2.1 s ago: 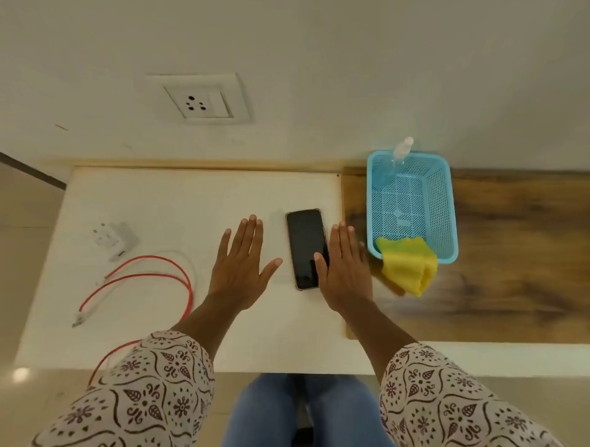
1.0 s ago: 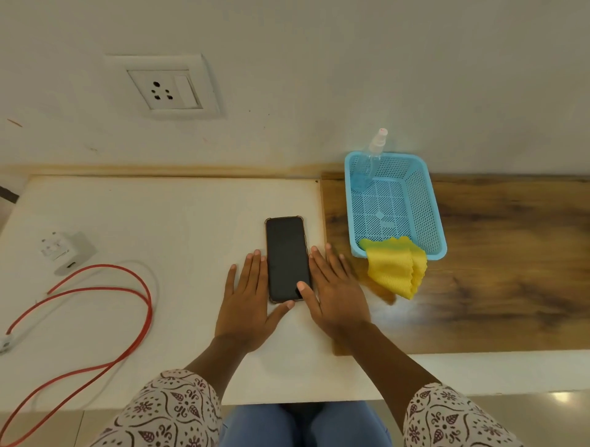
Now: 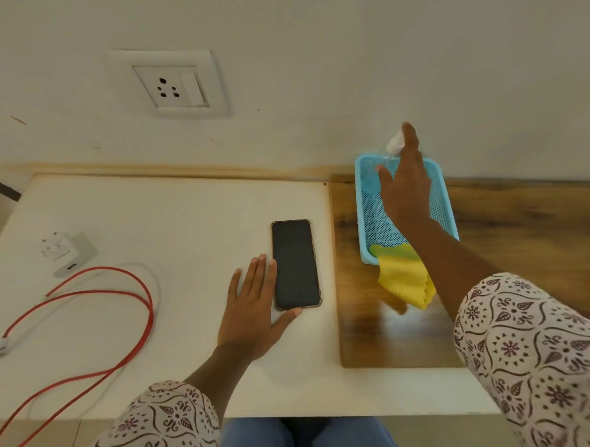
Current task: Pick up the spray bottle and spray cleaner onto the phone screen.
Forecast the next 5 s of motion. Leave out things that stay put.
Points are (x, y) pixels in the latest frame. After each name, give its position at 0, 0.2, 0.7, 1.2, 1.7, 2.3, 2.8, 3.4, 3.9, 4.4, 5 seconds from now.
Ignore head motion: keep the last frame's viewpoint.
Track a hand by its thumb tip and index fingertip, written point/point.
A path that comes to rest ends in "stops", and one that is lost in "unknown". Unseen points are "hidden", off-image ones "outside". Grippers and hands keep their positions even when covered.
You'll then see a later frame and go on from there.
clear spray bottle with blue liquid: (383, 166) (406, 124) (297, 228) hidden hidden (284, 262) (279, 278) hidden hidden hidden (286, 294)
right hand: (389, 157)/(416, 116) (402, 122)/(433, 65) (286, 239)/(277, 207) (296, 237)/(278, 210) (321, 240)/(307, 205) (275, 285)/(266, 247) (267, 301)/(269, 269) (317, 306)/(309, 263) (305, 237)/(299, 199) (283, 247)/(273, 221) (275, 313)/(269, 272)

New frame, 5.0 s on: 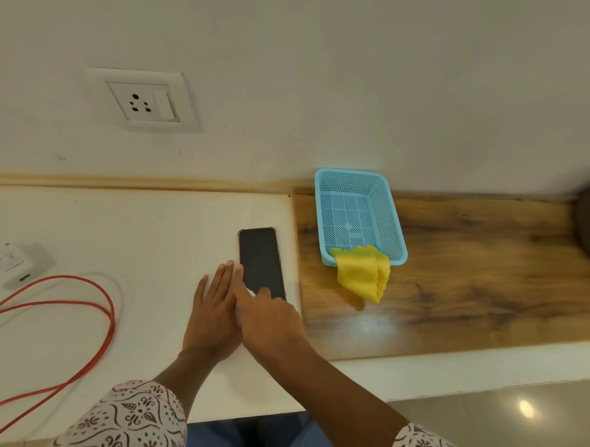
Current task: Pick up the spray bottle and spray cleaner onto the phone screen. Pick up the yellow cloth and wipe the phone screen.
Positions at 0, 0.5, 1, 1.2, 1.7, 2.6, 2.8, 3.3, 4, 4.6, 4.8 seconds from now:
clear spray bottle with blue liquid: (252, 294) (285, 233) (321, 169) (340, 152) (340, 163) (338, 184) stops
yellow cloth: (362, 271) (362, 271) (362, 271) (362, 271) (362, 271) (362, 271) (359, 259) (358, 249) (303, 258) (276, 230) (276, 233)
right hand: (242, 313)/(236, 275) (275, 256)/(268, 222) (321, 138)/(339, 93) (335, 142)/(369, 99) (335, 155)/(361, 135) (338, 272)/(363, 259) (322, 282)/(353, 269) (370, 246)/(372, 233) (305, 242)/(300, 230) (263, 251)/(264, 217) (251, 255)/(261, 221)

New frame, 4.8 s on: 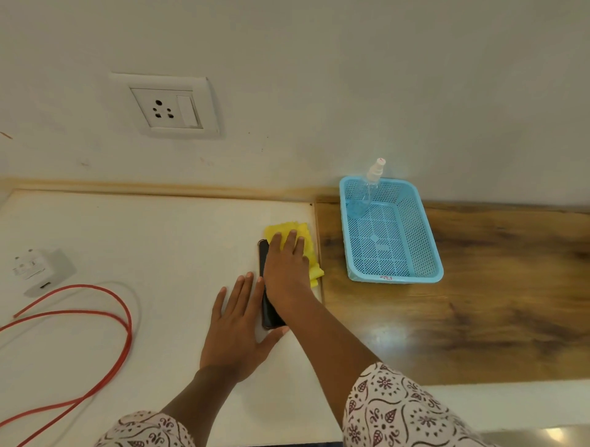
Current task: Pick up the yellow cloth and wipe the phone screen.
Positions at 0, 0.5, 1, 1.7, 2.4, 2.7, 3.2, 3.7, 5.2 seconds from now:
yellow cloth: (297, 243) (288, 251) (297, 270) (298, 297) (299, 328) (295, 270) (299, 244) (280, 257) (290, 310)
right hand: (271, 266)/(282, 231) (269, 274)/(266, 243) (275, 293)/(280, 259) (282, 388)/(283, 329) (272, 421)/(284, 361) (315, 284)/(300, 245) (273, 262)/(285, 233) (267, 290)/(261, 256) (281, 397)/(277, 349)

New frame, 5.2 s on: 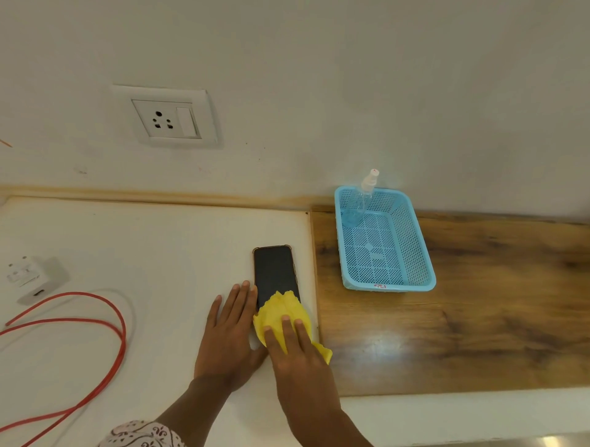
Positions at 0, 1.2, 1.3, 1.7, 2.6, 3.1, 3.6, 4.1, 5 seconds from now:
yellow cloth: (285, 318) (282, 261) (285, 271) (289, 290) (307, 311) (377, 274) (382, 284) (390, 275) (412, 260)
left hand: (273, 327)/(251, 291) (277, 329)/(253, 290) (274, 328)/(252, 292) (274, 327)/(252, 292) (279, 331)/(251, 289) (281, 330)/(253, 285) (279, 331)/(251, 285) (279, 331)/(251, 285) (384, 210)/(376, 201)
right hand: (275, 407)/(272, 357) (274, 290)/(268, 259) (271, 298)/(271, 263) (273, 378)/(273, 330) (341, 313)/(317, 273) (374, 297)/(368, 265) (397, 294)/(396, 275) (410, 269)/(404, 254) (425, 222)/(422, 212)

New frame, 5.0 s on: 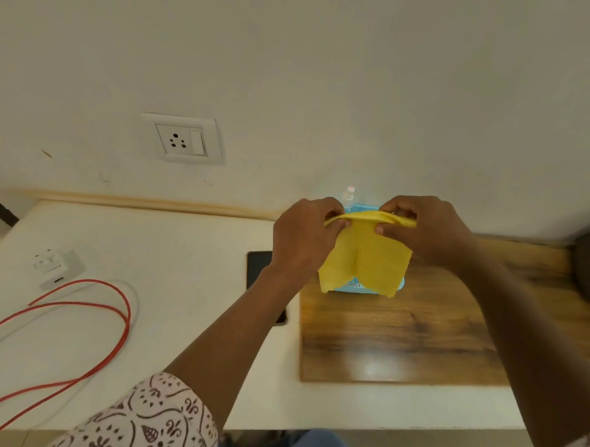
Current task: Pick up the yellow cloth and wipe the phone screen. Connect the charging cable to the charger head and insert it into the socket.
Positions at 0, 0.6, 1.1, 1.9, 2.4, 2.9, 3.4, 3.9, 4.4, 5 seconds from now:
yellow cloth: (365, 251) (382, 284) (355, 274) (371, 292) stops
red charging cable: (124, 333) (124, 333) (124, 333) (124, 333) (124, 333) (118, 364) (121, 340) (124, 320) (124, 315) (191, 292)
white charger head: (51, 268) (51, 268) (51, 268) (51, 268) (51, 268) (51, 268) (51, 268) (49, 262) (73, 229) (193, 197)
left hand: (348, 214)/(343, 208) (345, 289)/(359, 283) (350, 308)/(356, 287) (309, 281)/(312, 253) (102, 295)/(69, 269) (73, 313)/(68, 295) (63, 284)/(59, 281) (84, 260)/(28, 272) (99, 237)/(53, 231) (188, 215)/(169, 207)
right hand: (381, 225)/(380, 218) (411, 300)/(399, 287) (370, 319)/(362, 284) (358, 284)/(354, 254) (199, 263)/(197, 246) (127, 327)/(126, 296) (102, 291)/(99, 260) (124, 269)/(116, 249) (114, 229)/(127, 219) (212, 181)/(211, 179)

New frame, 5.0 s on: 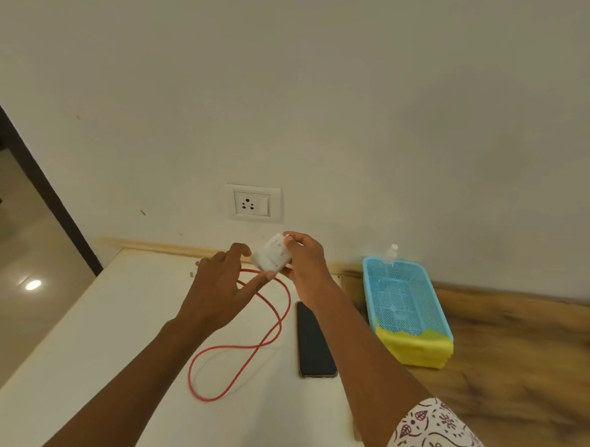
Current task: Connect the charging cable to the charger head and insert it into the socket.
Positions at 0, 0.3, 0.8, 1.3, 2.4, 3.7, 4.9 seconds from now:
red charging cable: (269, 337) (288, 344) (305, 355) (295, 347) (299, 430) (293, 441) (308, 346)
white charger head: (272, 254) (303, 283) (314, 277) (321, 284) (349, 312) (357, 311) (259, 251)
left hand: (273, 270)/(253, 262) (302, 308)/(295, 295) (302, 304)/(299, 285) (264, 266)/(266, 265) (326, 340)/(331, 343) (266, 326)/(279, 339) (261, 244)/(271, 261)
right hand: (285, 240)/(282, 239) (280, 245)/(276, 265) (294, 237)/(283, 253) (308, 244)/(295, 257) (349, 305)/(347, 298) (358, 307)/(367, 286) (264, 362)/(256, 348)

